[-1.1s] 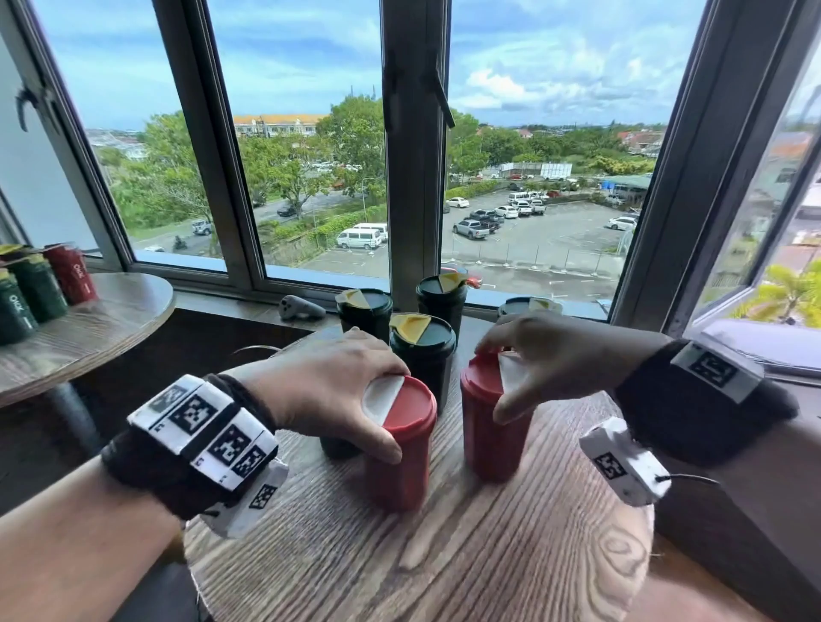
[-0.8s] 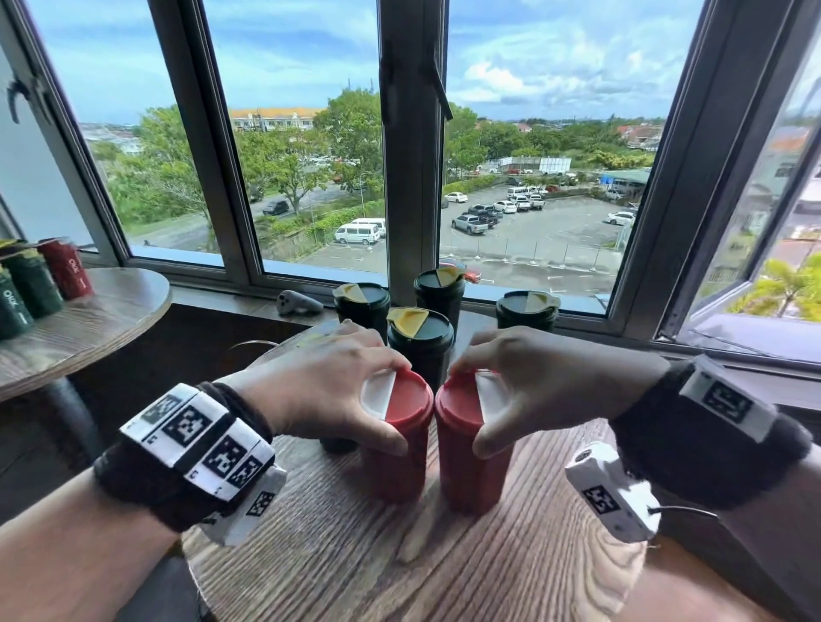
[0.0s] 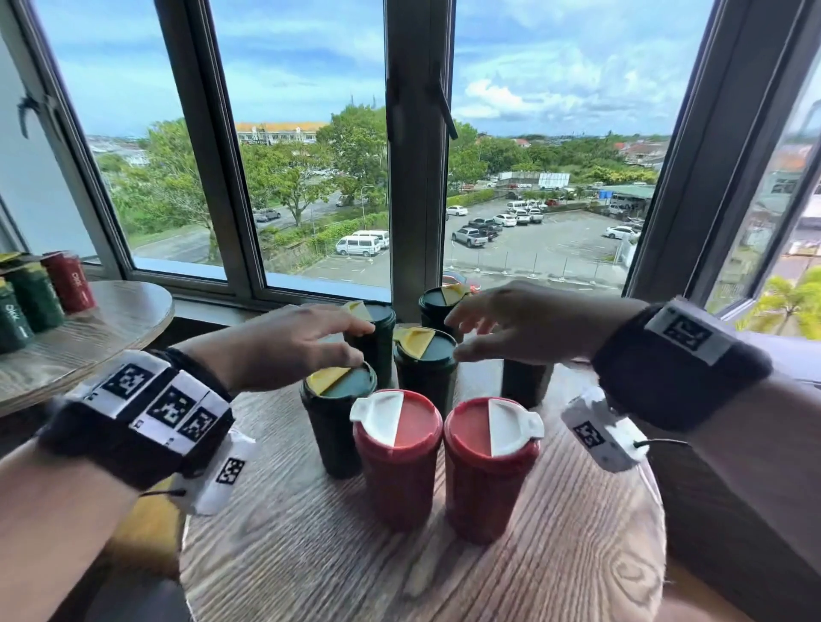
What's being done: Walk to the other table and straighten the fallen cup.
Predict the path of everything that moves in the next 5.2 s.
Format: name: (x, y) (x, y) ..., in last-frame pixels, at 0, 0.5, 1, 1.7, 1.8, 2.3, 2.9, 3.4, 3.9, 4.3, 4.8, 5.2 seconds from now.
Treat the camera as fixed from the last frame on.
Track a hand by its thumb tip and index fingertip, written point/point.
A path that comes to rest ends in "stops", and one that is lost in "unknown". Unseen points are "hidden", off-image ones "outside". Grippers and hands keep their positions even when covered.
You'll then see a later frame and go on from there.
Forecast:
green cup with yellow lid flap: (339, 418) (341, 411) (342, 412) (397, 376) (408, 376) (413, 381) (410, 381) (407, 381) (405, 375) stops
green cup with yellow lid flap: (426, 368) (431, 374) (444, 371) (471, 374) (480, 373) (482, 382) stops
green cup with yellow lid flap: (372, 341) (372, 341) (372, 341) (372, 341) (372, 341) (372, 341) (372, 341) (372, 341) (372, 341) (366, 334) (379, 327) (416, 324)
green cup with yellow lid flap: (526, 372) (526, 372) (526, 372) (526, 372) (526, 372) (526, 372) (526, 372) (526, 372) (526, 372) (521, 342) (505, 333) (475, 324)
left hand: (367, 361)/(381, 329) (343, 416)/(369, 353) (339, 418)/(368, 349) (402, 383)/(404, 336) (415, 384)/(415, 341) (424, 385)/(420, 347) (434, 377)/(432, 348) (431, 379)/(431, 349) (387, 317)/(382, 294) (379, 328)/(367, 295) (394, 332)/(382, 307) (422, 341)/(427, 313)
right hand: (452, 360)/(445, 330) (419, 374)/(401, 338) (456, 370)/(415, 339) (464, 383)/(472, 350) (471, 384)/(475, 353) (479, 394)/(465, 357) (487, 391)/(470, 363) (489, 390)/(460, 354) (527, 325)/(501, 297) (523, 348)/(526, 318) (511, 345)/(503, 319) (480, 345)/(470, 319)

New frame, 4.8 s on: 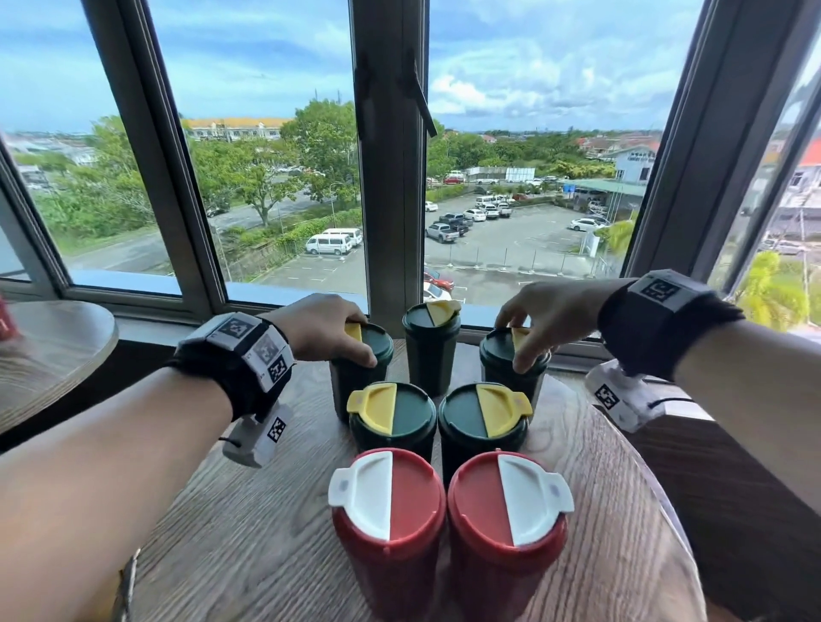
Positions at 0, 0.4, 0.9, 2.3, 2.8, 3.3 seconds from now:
green cup with yellow lid flap: (361, 368) (406, 363) (406, 368) (406, 356) stops
green cup with yellow lid flap: (513, 369) (478, 362) stops
green cup with yellow lid flap: (432, 345) (432, 345) (432, 345) (433, 326) (437, 329) (441, 331)
left hand: (377, 362)/(361, 330) (410, 373)/(412, 336) (413, 380)/(415, 341) (420, 372)/(417, 340) stops
right hand: (513, 373)/(498, 340) (479, 377)/(463, 342) (473, 380)/(454, 348) (449, 310)/(454, 312) unknown

